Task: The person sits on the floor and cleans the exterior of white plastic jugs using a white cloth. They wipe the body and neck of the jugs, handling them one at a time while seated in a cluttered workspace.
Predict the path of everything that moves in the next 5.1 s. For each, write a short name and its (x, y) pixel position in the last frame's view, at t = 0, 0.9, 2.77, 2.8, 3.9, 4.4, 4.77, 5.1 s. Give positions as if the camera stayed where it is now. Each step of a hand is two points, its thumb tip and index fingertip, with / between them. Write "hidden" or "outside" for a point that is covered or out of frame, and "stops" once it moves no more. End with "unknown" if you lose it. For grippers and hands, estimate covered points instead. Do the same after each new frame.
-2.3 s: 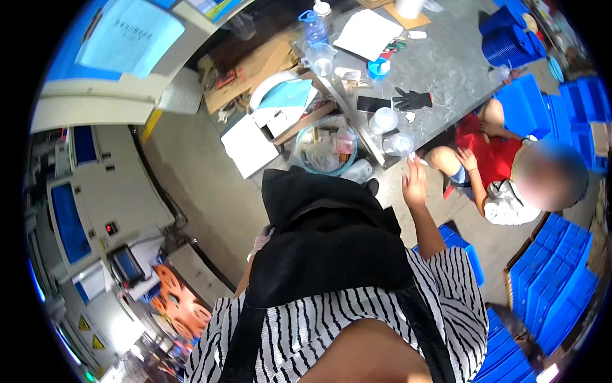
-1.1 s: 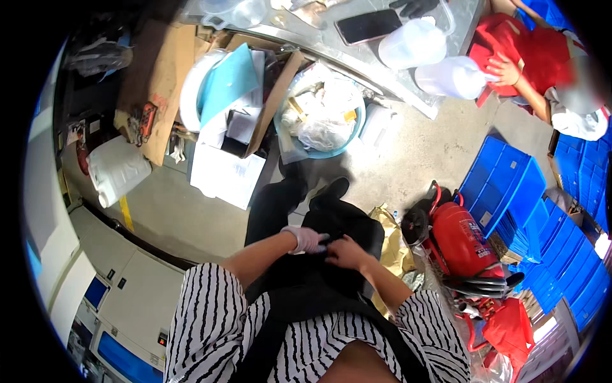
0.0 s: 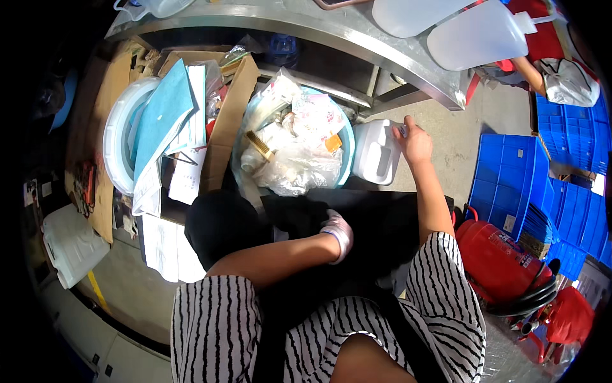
left hand: (328, 253)/(329, 246) (339, 251)/(344, 240) (349, 239)/(349, 229) (350, 239)/(349, 229) (348, 238)/(349, 228) (345, 236)/(346, 227) (340, 237)/(341, 230) (344, 234)/(341, 227)
right hand: (394, 130)/(406, 124) (401, 135)/(414, 116) (398, 135)/(414, 118) (399, 136)/(414, 119) (401, 138)/(414, 118) (405, 140)/(406, 118) (407, 130)/(401, 120) (401, 137)/(409, 121)

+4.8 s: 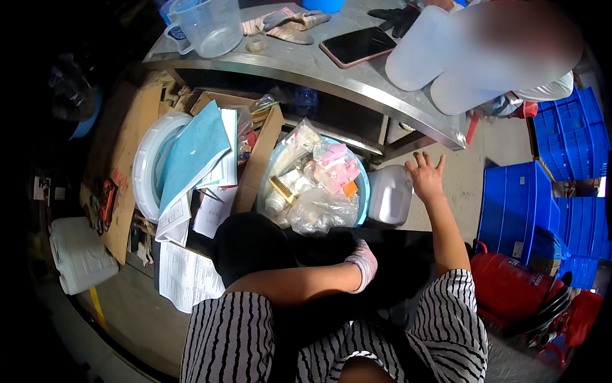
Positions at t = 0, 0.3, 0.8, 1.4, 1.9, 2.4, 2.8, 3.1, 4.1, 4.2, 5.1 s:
white screw cap: (409, 172) (412, 171) (411, 172) (403, 154) (366, 80) stops
pink tissue pack: (337, 169) (337, 169) (337, 169) (337, 169) (337, 169) (337, 169) (329, 168) (331, 171) (329, 167) (327, 164) (324, 19)
left hand: (357, 275)/(357, 268) (360, 272)/(358, 266) (365, 275)/(361, 268) (361, 272)/(365, 263) (395, 266)/(398, 257) (368, 278)/(364, 268) (366, 280)/(366, 269) (382, 282)/(384, 264) (368, 263)/(363, 257) (377, 253)/(368, 249) (398, 161)/(403, 149)
right hand: (414, 172)/(408, 163) (408, 179)/(415, 163) (411, 181)/(416, 162) (397, 167)/(408, 146) (354, 90)/(379, 79) (349, 177)/(353, 154) (335, 170)/(337, 156) (327, 180)/(328, 165) (335, 180)/(343, 151) (334, 178)/(341, 144) (343, 12)/outside

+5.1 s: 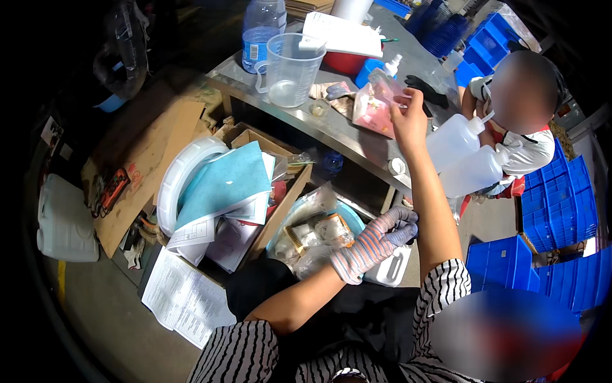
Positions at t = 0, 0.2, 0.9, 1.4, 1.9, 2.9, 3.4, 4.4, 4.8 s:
pink tissue pack: (378, 107) (373, 110) (374, 124) (383, 114) (386, 118) stops
white tissue sheet: hidden hidden hidden (393, 92) (374, 164) (318, 136) (315, 137) (332, 118) (328, 126)
small clear cup: (318, 108) (318, 108) (318, 108) (318, 108) (318, 108) (318, 108) (318, 108) (322, 98) (323, 94)
left hand: (413, 229)/(417, 221) (412, 234)/(415, 219) (412, 253)/(409, 238) (413, 259)/(416, 248) (354, 177)/(353, 160) (314, 178)/(310, 164) (316, 177)/(313, 166) (310, 178)/(306, 165) (308, 175)/(305, 164)
right hand: (391, 104)/(406, 92) (390, 104)/(387, 99) (378, 122)/(379, 121) (404, 88)/(407, 85) (371, 166)/(377, 150) (321, 127)/(328, 122) (317, 128)/(325, 124) (332, 90)/(336, 88) (327, 100)/(328, 97)

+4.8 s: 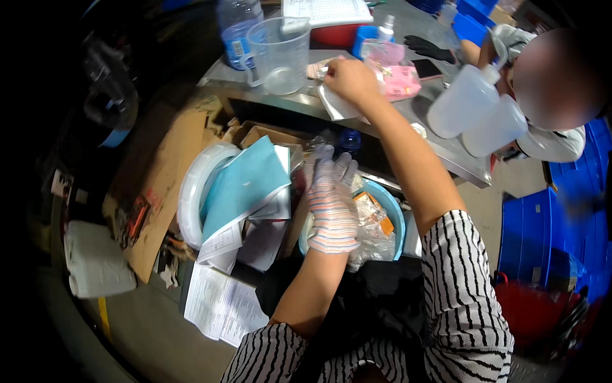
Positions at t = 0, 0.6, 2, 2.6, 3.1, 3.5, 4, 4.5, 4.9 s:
white tissue sheet: (337, 103) (464, 170) (458, 178) (460, 179) (447, 174) (441, 188) (397, 251) (393, 262) (397, 258)
small clear cup: (323, 72) (465, 149) stops
left hand: (325, 160)/(320, 149) (344, 159)/(342, 150) (405, 188)/(406, 176) (403, 209)/(407, 200) (344, 268)/(349, 250) (318, 300)/(314, 282) (362, 308)/(360, 289) (393, 281)/(398, 245) (385, 276)/(394, 240)
right hand: (329, 78)/(329, 74) (477, 147)/(479, 149) (464, 166)/(472, 166) (471, 160)/(475, 163) (448, 175)/(452, 166) (440, 199)/(442, 192) (398, 232)/(398, 232) (387, 252)/(376, 246) (396, 276)/(379, 238)

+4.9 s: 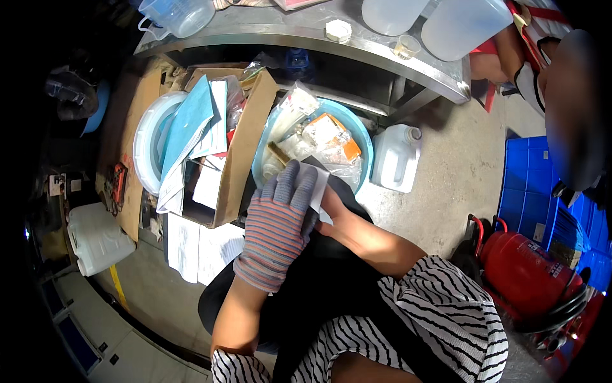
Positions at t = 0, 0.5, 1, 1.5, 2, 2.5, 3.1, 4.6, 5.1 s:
white tissue sheet: (318, 191) (286, 184) (293, 188) (305, 189) (291, 193) (261, 208) (192, 325) (201, 334) (209, 304)
left hand: (309, 214)/(311, 169) (284, 216)/(275, 170) (288, 216)/(275, 170) (297, 218)/(288, 177) (293, 224)/(279, 188) (335, 231)/(329, 228) (334, 230)/(344, 245) (339, 227)/(349, 256) (329, 210)/(343, 244)
right hand: (313, 215)/(298, 167) (284, 183)/(271, 169) (287, 220)/(276, 186) (294, 199)/(284, 189) (288, 190)/(279, 191) (243, 202)/(219, 201) (189, 326)/(177, 321) (184, 328)/(177, 326) (198, 296)/(197, 292)

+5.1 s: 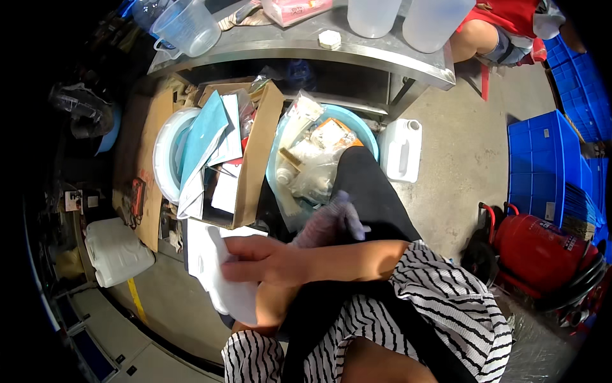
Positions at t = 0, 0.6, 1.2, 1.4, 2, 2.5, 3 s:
white tissue sheet: (229, 280) (311, 160) (300, 166) (292, 168) (293, 156) (295, 169) (306, 166)
left hand: (340, 194)/(355, 225) (258, 171)/(266, 162) (303, 172)/(292, 153) (297, 170)/(284, 155) (282, 171)/(269, 156) (279, 172)/(265, 158) (285, 172)/(269, 155)
right hand: (220, 270)/(218, 270) (306, 156)/(296, 154) (296, 169)/(287, 166) (293, 163)/(284, 163) (298, 161)/(288, 158) (297, 168)/(288, 158) (314, 155)/(306, 143)

